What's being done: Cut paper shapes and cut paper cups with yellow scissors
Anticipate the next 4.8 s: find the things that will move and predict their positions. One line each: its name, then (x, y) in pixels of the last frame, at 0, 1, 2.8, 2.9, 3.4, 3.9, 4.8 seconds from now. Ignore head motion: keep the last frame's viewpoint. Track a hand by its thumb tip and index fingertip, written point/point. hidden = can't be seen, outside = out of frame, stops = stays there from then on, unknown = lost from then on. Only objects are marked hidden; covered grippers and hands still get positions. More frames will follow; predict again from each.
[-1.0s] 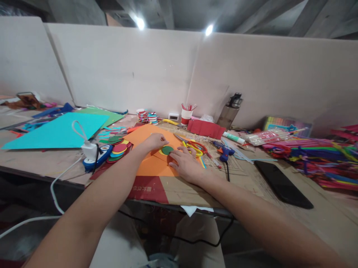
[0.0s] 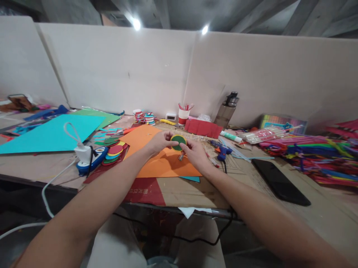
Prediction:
green and yellow paper circles: (178, 141) (166, 142) hidden (144, 140) (156, 133) (158, 139) (165, 141)
orange paper sheet: (159, 156) (159, 156) hidden (162, 153) (166, 158) (167, 161) (169, 163)
yellow-handled scissors: (188, 147) (186, 146) (192, 137) (191, 137) (183, 146) (184, 149) (185, 150)
red-handled scissors: (194, 144) (191, 142) (197, 136) (196, 136) (188, 144) (190, 146) (192, 148)
left hand: (180, 143)/(175, 139) (167, 140)/(164, 142) unknown
right hand: (179, 143)/(179, 147) (188, 147)/(191, 144) (196, 145)/(197, 138) (195, 144)/(197, 137) (188, 151)/(189, 144) (187, 153)/(190, 147) (190, 151)/(194, 149)

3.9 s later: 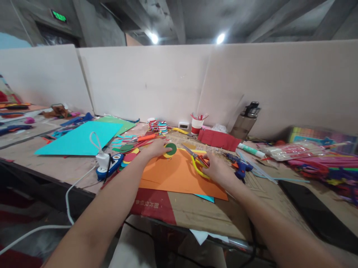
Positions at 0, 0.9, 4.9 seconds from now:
green and yellow paper circles: (170, 150) (176, 152) (175, 160)
orange utility knife: (147, 138) (147, 138) (169, 122)
left hand: (170, 149)/(171, 146) (176, 152)/(176, 149) (167, 136)/(166, 137)
right hand: (200, 167)/(203, 160) (203, 165)/(207, 163) (166, 131)/(165, 131)

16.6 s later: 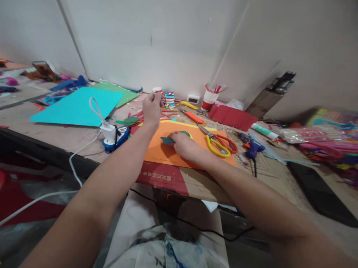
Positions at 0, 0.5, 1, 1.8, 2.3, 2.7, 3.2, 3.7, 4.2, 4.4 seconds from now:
bunch of turquoise paper strips: (167, 140) (169, 137) (186, 127) (183, 126) (185, 126) (187, 126) (184, 127) (186, 131) stops
left hand: (162, 88)/(162, 98) (173, 102)/(175, 110) (194, 117)/(200, 125) (186, 118)/(191, 119) (183, 115)/(189, 117) (189, 117)/(195, 121) (192, 116)/(191, 122) (196, 128)/(196, 129) (201, 131)/(195, 133) (198, 131)/(195, 133)
right hand: (171, 143)/(167, 142) (175, 139)/(171, 140) (182, 129)/(184, 132) (184, 134)/(187, 117) (190, 130)/(191, 114) (193, 126)/(195, 112) (191, 134)/(190, 115) (189, 138)/(183, 121) stops

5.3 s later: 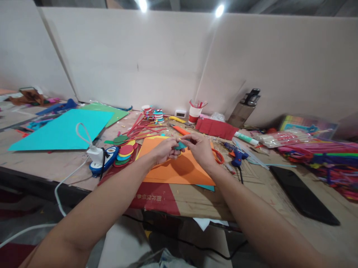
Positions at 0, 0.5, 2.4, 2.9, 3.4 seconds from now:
bunch of turquoise paper strips: (180, 145) (179, 143) (122, 174) stops
right hand: (182, 140)/(180, 140) (181, 142)/(176, 139) (152, 132)/(151, 133) (164, 135)/(163, 134) (163, 129)/(163, 127)

